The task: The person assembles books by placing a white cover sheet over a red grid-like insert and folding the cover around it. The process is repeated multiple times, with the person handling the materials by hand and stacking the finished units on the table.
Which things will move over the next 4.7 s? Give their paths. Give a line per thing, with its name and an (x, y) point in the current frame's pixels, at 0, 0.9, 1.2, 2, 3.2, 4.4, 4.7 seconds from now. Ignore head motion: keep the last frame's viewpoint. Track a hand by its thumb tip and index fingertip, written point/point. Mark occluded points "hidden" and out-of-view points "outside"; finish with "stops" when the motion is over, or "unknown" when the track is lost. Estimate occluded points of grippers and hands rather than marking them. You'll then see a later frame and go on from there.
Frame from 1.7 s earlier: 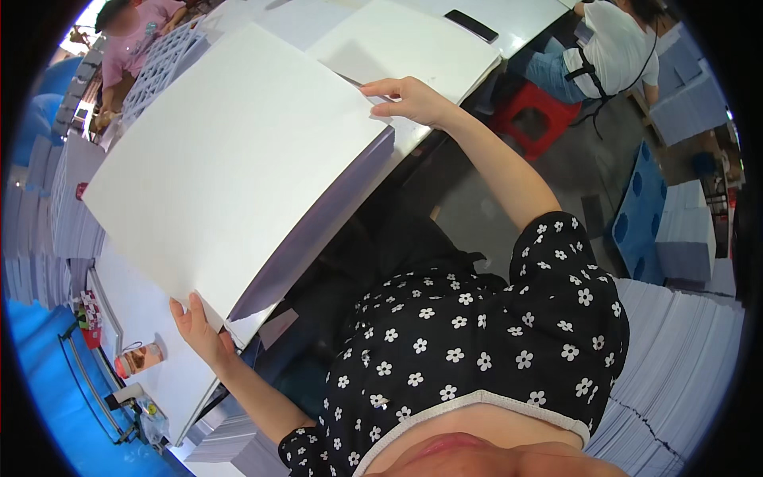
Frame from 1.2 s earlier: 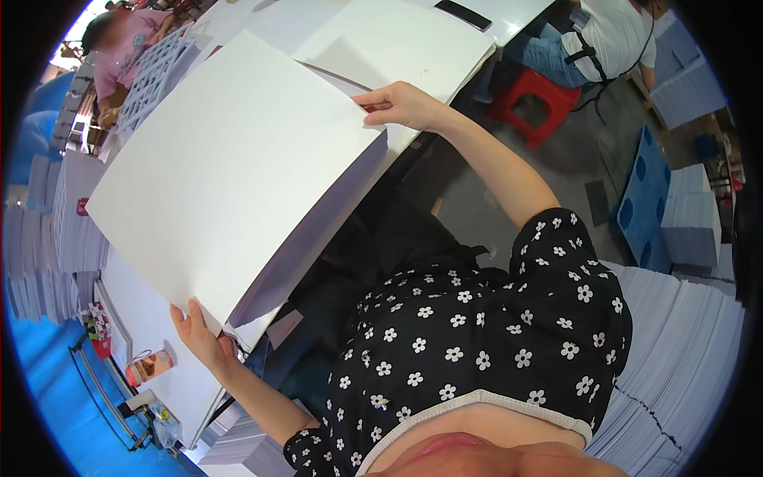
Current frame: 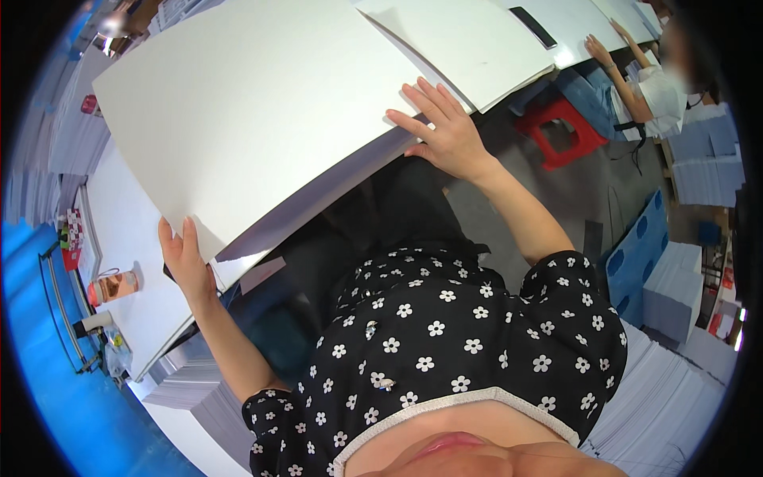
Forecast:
white cover sheet: (256, 113) (268, 127) (262, 125) (282, 106) (284, 106) (290, 111) (289, 113)
left hand: (187, 219)/(179, 203) (204, 216)/(187, 202) (206, 214)/(194, 194) (196, 221)/(190, 201) (216, 253)/(208, 242) (204, 219)/(196, 200) (195, 162)/(182, 149)
right hand: (408, 149)/(392, 113) (378, 180)/(349, 148) (379, 174)/(354, 146) (326, 214)/(310, 166) (345, 178)/(344, 133) (319, 18)/(327, 12) (328, 17)/outside

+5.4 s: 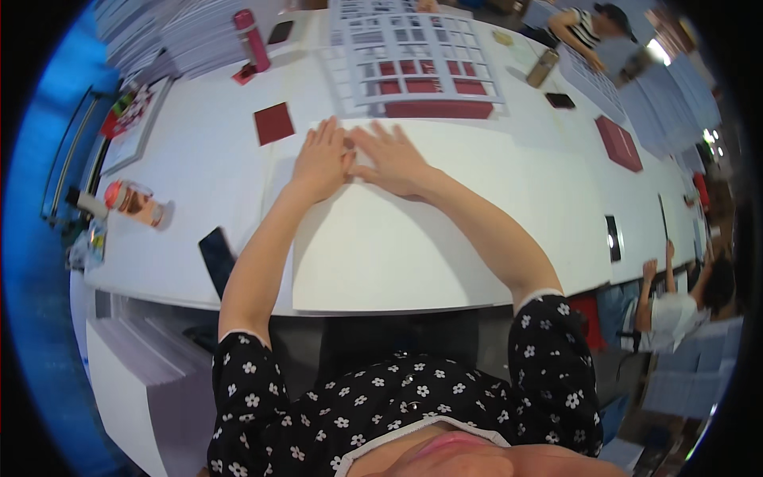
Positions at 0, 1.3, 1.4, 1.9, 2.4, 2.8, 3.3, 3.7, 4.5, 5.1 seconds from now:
white cover sheet: (403, 227) (446, 225) (447, 229) (419, 208) (419, 209) (406, 270) (401, 274) (395, 261) (101, 429) (94, 388)
thick stack of white boards: (403, 227) (403, 227) (403, 227) (419, 224) (417, 221) (404, 278) (401, 283) (395, 268) (116, 429) (112, 396)
left hand: (353, 153)/(342, 128) (421, 320)/(433, 273) (393, 319)/(403, 274) (256, 256)/(275, 246) (272, 232)/(286, 222) (283, 303)/(299, 296) (288, 285)/(318, 277) (255, 298)/(279, 284) outside (132, 445)/(137, 446)
right hand: (355, 171)/(356, 133) (418, 334)/(442, 278) (427, 332)/(454, 281) (544, 257)/(513, 245) (532, 238)/(506, 236) (541, 302)/(519, 289) unknown

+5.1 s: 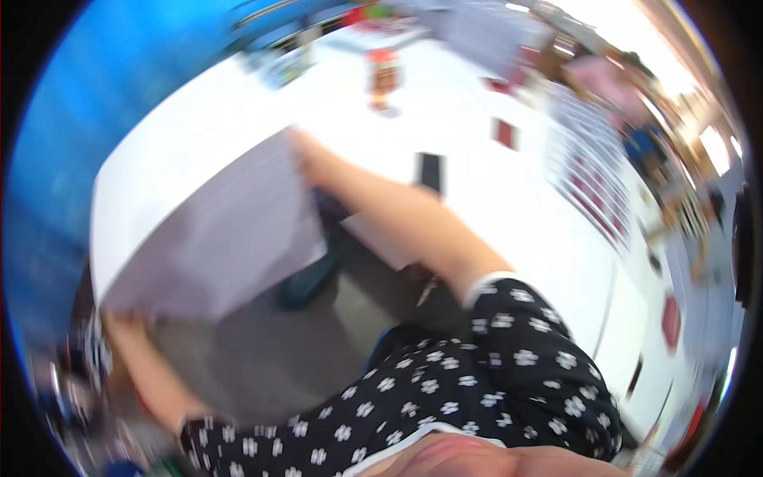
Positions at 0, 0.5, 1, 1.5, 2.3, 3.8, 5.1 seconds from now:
thick stack of white boards: (191, 173) (321, 143) stops
pale grid insert: (594, 191) (594, 191) (594, 191) (594, 191) (587, 180) (556, 265) (543, 265)
left hand: (139, 234)/(141, 240) (391, 220)/(384, 229) (449, 262)/(434, 270) (508, 233)/(508, 209) (503, 236)/(503, 214) (477, 227)/(471, 224) (458, 206)/(454, 200)
right hand: (281, 131)/(270, 143) (427, 195)/(431, 182) (550, 291)/(567, 287) (553, 301)/(569, 295) (584, 220)/(592, 185) (565, 328)/(581, 330) (583, 352)/(587, 353)

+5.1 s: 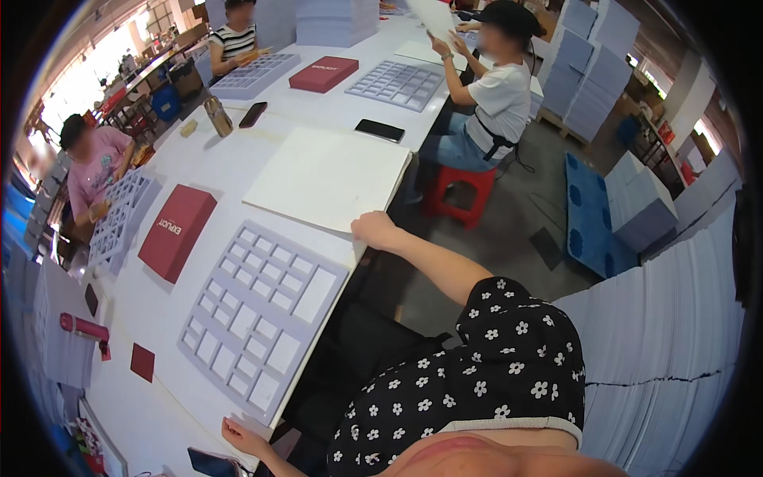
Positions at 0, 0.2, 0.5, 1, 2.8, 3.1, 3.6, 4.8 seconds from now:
white cover sheet: (331, 176) (323, 175) (340, 187) (317, 179) (247, 319) (240, 322) (246, 324) (254, 321)
left hand: (227, 421)/(223, 418) (231, 426)/(226, 424) (234, 421)/(230, 417) (219, 428)/(218, 420) (239, 409)/(224, 404) (242, 408)/(226, 403) (243, 407)/(228, 403) (251, 408)/(232, 396)
right hand: (360, 237)/(362, 228) (363, 212)/(363, 210) (396, 220)/(406, 209) (367, 217)/(367, 215) (337, 271)/(327, 256) (342, 299)/(327, 270) (349, 324)/(322, 302) (334, 363)/(302, 349)

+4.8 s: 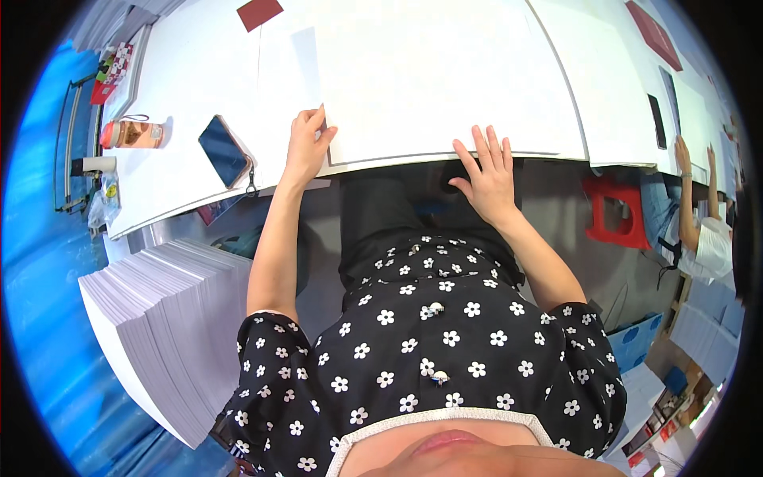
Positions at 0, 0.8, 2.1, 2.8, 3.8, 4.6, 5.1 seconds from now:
left hand: (333, 130)/(328, 102) (319, 132)/(313, 109) (317, 136)/(309, 111) (317, 143)/(311, 115) (336, 140)/(333, 107) (330, 136)/(329, 117) (318, 125)/(308, 114)
right hand: (454, 182)/(455, 142) (381, 198)/(400, 142) (516, 69)/(528, 73) (512, 45)/(518, 44) (327, 40)/(333, 15) (489, 57)/(500, 36) (560, 145)/(560, 144)

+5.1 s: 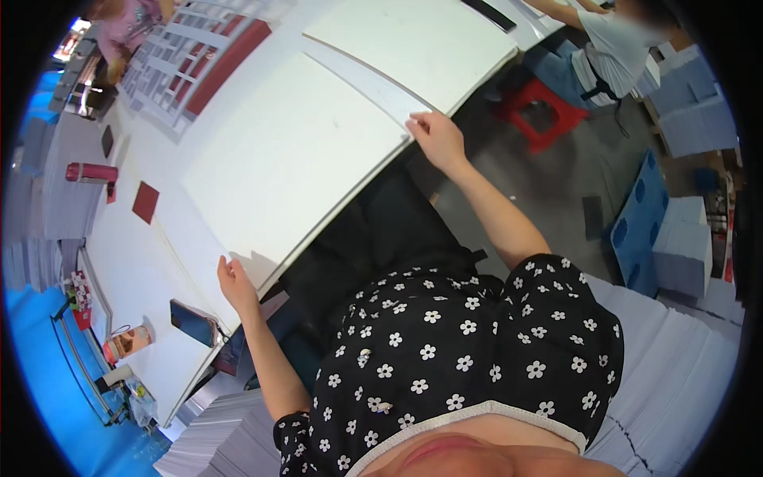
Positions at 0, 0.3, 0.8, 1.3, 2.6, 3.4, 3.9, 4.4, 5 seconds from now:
pale grid insert: (185, 62) (185, 62) (185, 62) (199, 63) (269, 170) (288, 158) (281, 160) stops
white cover sheet: (411, 45) (411, 45) (411, 45) (411, 45) (411, 45) (411, 45) (408, 37) (408, 33) (417, 15)
left hand: (236, 261)/(226, 256) (218, 257)/(209, 254) (210, 247)/(195, 245) (213, 252)/(198, 248) (261, 286)/(241, 280) (265, 285)/(247, 282) (230, 289)/(217, 278) (232, 286)/(222, 273) (233, 281)/(231, 267)
right hand: (411, 125)/(414, 122) (400, 128)/(405, 125) (283, 66)/(242, 46) (265, 55)/(229, 50) (388, 147)/(383, 96) (412, 147)/(414, 125) (442, 103)/(446, 101) (466, 89)/(477, 89) (473, 56)/(475, 55)

